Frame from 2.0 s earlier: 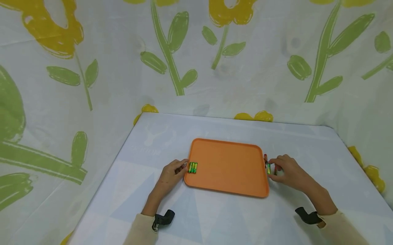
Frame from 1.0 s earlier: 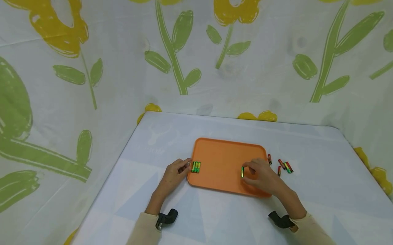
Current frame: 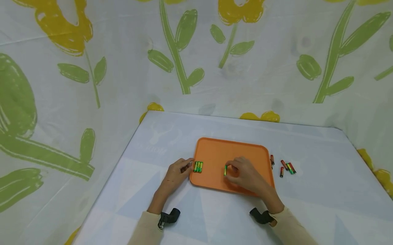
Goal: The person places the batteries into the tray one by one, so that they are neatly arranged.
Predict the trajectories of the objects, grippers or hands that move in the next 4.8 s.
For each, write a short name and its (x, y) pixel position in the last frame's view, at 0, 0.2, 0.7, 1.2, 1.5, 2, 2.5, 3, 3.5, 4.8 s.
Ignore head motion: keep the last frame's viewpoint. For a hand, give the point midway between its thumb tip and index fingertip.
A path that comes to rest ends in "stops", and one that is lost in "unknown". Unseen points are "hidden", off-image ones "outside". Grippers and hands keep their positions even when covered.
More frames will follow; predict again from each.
green and yellow battery: (226, 170) (223, 170) (216, 169) (211, 168) (208, 168) (206, 167) stops
right hand: (224, 174) (221, 174) (215, 173) (209, 172) (207, 171) (204, 170) (202, 170) (203, 169) (221, 169) (277, 167)

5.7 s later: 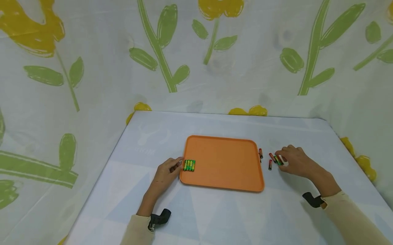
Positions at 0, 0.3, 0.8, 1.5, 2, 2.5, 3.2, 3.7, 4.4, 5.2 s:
green and yellow battery: (278, 161) (278, 161) (278, 161) (264, 162) (251, 164) (239, 165) (225, 166) (217, 166) (210, 166) (202, 166)
right hand: (277, 164) (277, 164) (277, 164) (264, 164) (251, 167) (239, 169) (225, 169) (217, 169) (208, 170) (202, 169)

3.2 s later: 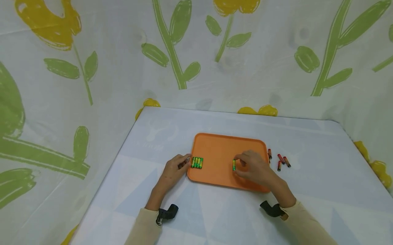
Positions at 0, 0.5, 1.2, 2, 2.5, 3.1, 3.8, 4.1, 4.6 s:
green and yellow battery: (234, 165) (226, 165) (218, 165) (211, 164) (207, 163) stops
right hand: (234, 168) (226, 168) (217, 168) (210, 167) (206, 166) (204, 166) (204, 166) (211, 164) (233, 165)

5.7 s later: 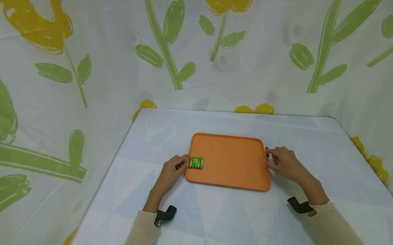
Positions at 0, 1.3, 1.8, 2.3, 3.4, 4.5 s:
black and red battery: (267, 159) (267, 157) (265, 158) (253, 162) (230, 167) (215, 166)
right hand: (266, 161) (266, 160) (266, 161) (253, 165) (230, 170) (214, 169)

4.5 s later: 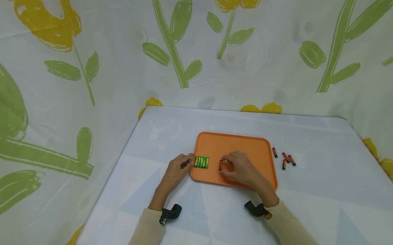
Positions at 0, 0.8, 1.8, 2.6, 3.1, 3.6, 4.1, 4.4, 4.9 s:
black and red battery: (221, 165) (214, 164) (211, 163) stops
right hand: (220, 169) (213, 167) (210, 166) (219, 164) (246, 163) (268, 165) (280, 166) (282, 167) (284, 167)

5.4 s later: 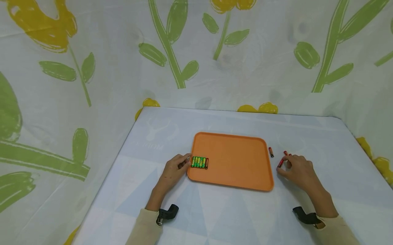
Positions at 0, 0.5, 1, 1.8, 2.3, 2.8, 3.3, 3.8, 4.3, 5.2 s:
red and black battery: (281, 163) (271, 163) (259, 165) (244, 165) (237, 166) (228, 164) (220, 165) (215, 164) (212, 163) (210, 163)
right hand: (281, 168) (271, 167) (259, 169) (243, 169) (236, 170) (227, 168) (219, 169) (214, 168) (211, 167) (208, 166)

